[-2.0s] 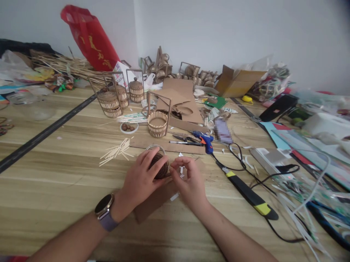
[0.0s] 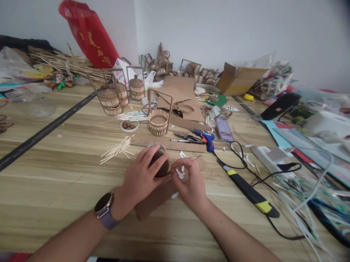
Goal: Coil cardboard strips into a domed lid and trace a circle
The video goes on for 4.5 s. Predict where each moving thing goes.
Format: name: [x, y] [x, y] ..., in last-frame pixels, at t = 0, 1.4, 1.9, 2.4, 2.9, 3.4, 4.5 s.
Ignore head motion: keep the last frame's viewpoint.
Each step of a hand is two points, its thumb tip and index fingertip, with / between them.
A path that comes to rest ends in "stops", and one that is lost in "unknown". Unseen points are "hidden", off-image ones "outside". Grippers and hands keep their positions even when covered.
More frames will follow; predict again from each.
right hand: [176, 168]/[174, 168] [171, 166]/[176, 162] [170, 168]/[175, 164] [170, 167]/[175, 163] [170, 168]/[175, 164] [171, 168]/[175, 164] [171, 167]/[177, 160]

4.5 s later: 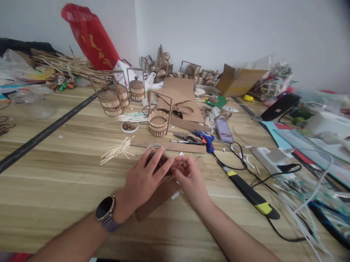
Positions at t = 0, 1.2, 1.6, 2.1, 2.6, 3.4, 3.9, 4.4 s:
left hand: [164, 170]/[171, 159] [163, 172]/[173, 162] [163, 170]/[170, 159] [161, 168]/[168, 157] [164, 169]/[170, 159] [165, 171]/[164, 153] [168, 172]/[163, 152] [166, 174]/[167, 157]
right hand: [171, 168]/[176, 161] [174, 170]/[178, 161] [174, 168]/[178, 160] [172, 166]/[178, 160] [173, 169]/[178, 159] [182, 153]/[179, 158] [171, 168]/[171, 172] [170, 169]/[172, 175]

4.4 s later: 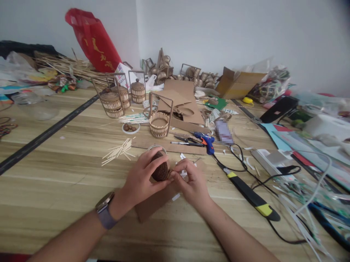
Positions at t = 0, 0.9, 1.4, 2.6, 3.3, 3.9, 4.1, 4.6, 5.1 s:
coiled brown cardboard lid: [160, 167] [161, 167] [163, 163] [162, 168] [157, 167] [153, 160] [151, 160] [154, 162] [155, 169]
blue hot glue gun: [207, 141] [207, 141] [207, 141] [207, 141] [207, 141] [217, 132] [219, 132] [199, 158] [194, 164]
left hand: [168, 175]/[168, 159] [165, 171]/[167, 157] [160, 163]/[158, 148] [167, 174]/[162, 152] [162, 174]/[160, 150] [152, 161]/[154, 142] [151, 156]/[155, 142] [159, 171]/[165, 149] [166, 179]/[169, 158]
right hand: [172, 170]/[174, 176] [165, 171]/[174, 182] [172, 163]/[178, 173] [164, 171]/[170, 173] [209, 144]/[209, 150] [215, 137]/[218, 144] [213, 141]/[217, 142] [196, 164]/[190, 166] [191, 170]/[186, 177]

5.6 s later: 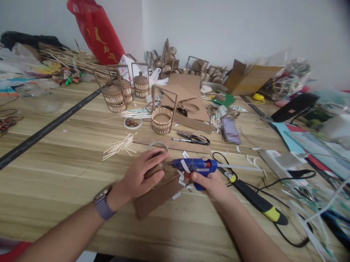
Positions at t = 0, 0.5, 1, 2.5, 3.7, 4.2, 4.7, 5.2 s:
blue hot glue gun: [195, 167] [196, 170] [195, 173] stops
left hand: [161, 171]/[171, 154] [164, 178]/[174, 158] [166, 190]/[174, 160] [163, 183]/[173, 165] [160, 181]/[171, 169] [159, 179]/[169, 161] [161, 180]/[169, 157] [162, 179]/[169, 156]
right hand: [189, 173]/[185, 178] [190, 178]/[188, 185] [191, 181]/[188, 184] [191, 187]/[192, 181] [192, 187]/[193, 185] stops

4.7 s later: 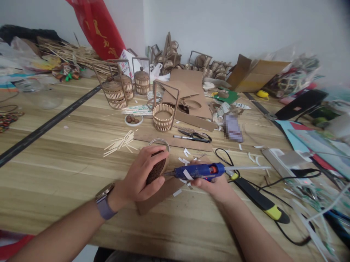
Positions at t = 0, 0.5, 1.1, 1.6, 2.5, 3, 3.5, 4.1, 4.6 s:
coiled brown cardboard lid: [156, 169] [157, 169] [156, 167] [154, 164] [153, 163] hidden hidden hidden [135, 181]
blue hot glue gun: [200, 172] [199, 172] [199, 171] [197, 169] [216, 145] [218, 144] [213, 143] [217, 140] [215, 140]
wide tapered cardboard strip: [167, 188] [167, 188] [167, 188] [167, 188] [167, 188] [183, 177] [173, 158] [170, 157] [180, 157]
left hand: [162, 177]/[171, 155] [163, 176]/[170, 153] [162, 175]/[168, 150] [159, 172]/[163, 146] [150, 151]/[161, 147] [179, 204]/[190, 200] [174, 163]/[181, 161] [143, 185]/[150, 175] [166, 161]/[170, 158]
right hand: [193, 182]/[192, 180] [192, 183]/[194, 182] [192, 181]/[193, 181] [191, 178]/[190, 177] [210, 144]/[209, 145] [214, 142]/[212, 144] [211, 143]/[206, 147] [211, 135]/[212, 140] [217, 139]/[219, 142]

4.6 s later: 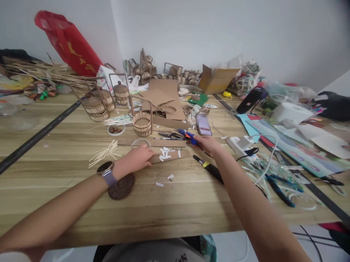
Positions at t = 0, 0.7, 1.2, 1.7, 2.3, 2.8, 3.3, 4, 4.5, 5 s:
wide tapered cardboard strip: [161, 156] [153, 141] [134, 141] stops
bunch of white paper scraps: [166, 154] [166, 154] [167, 156] [179, 162] hidden hidden hidden hidden hidden hidden
left hand: [150, 162]/[153, 159] [133, 145]/[136, 146] [172, 191]/[165, 157] [184, 176]/[177, 153] [186, 175]/[191, 174] [190, 222]/[197, 223] outside [201, 260]/[200, 259] [194, 255]/[206, 253] [124, 192]/[123, 173]
right hand: [191, 136]/[193, 139] [187, 144]/[183, 145] [173, 157]/[167, 153] [187, 157]/[182, 155] [179, 255]/outside [166, 210]/[158, 216] unknown

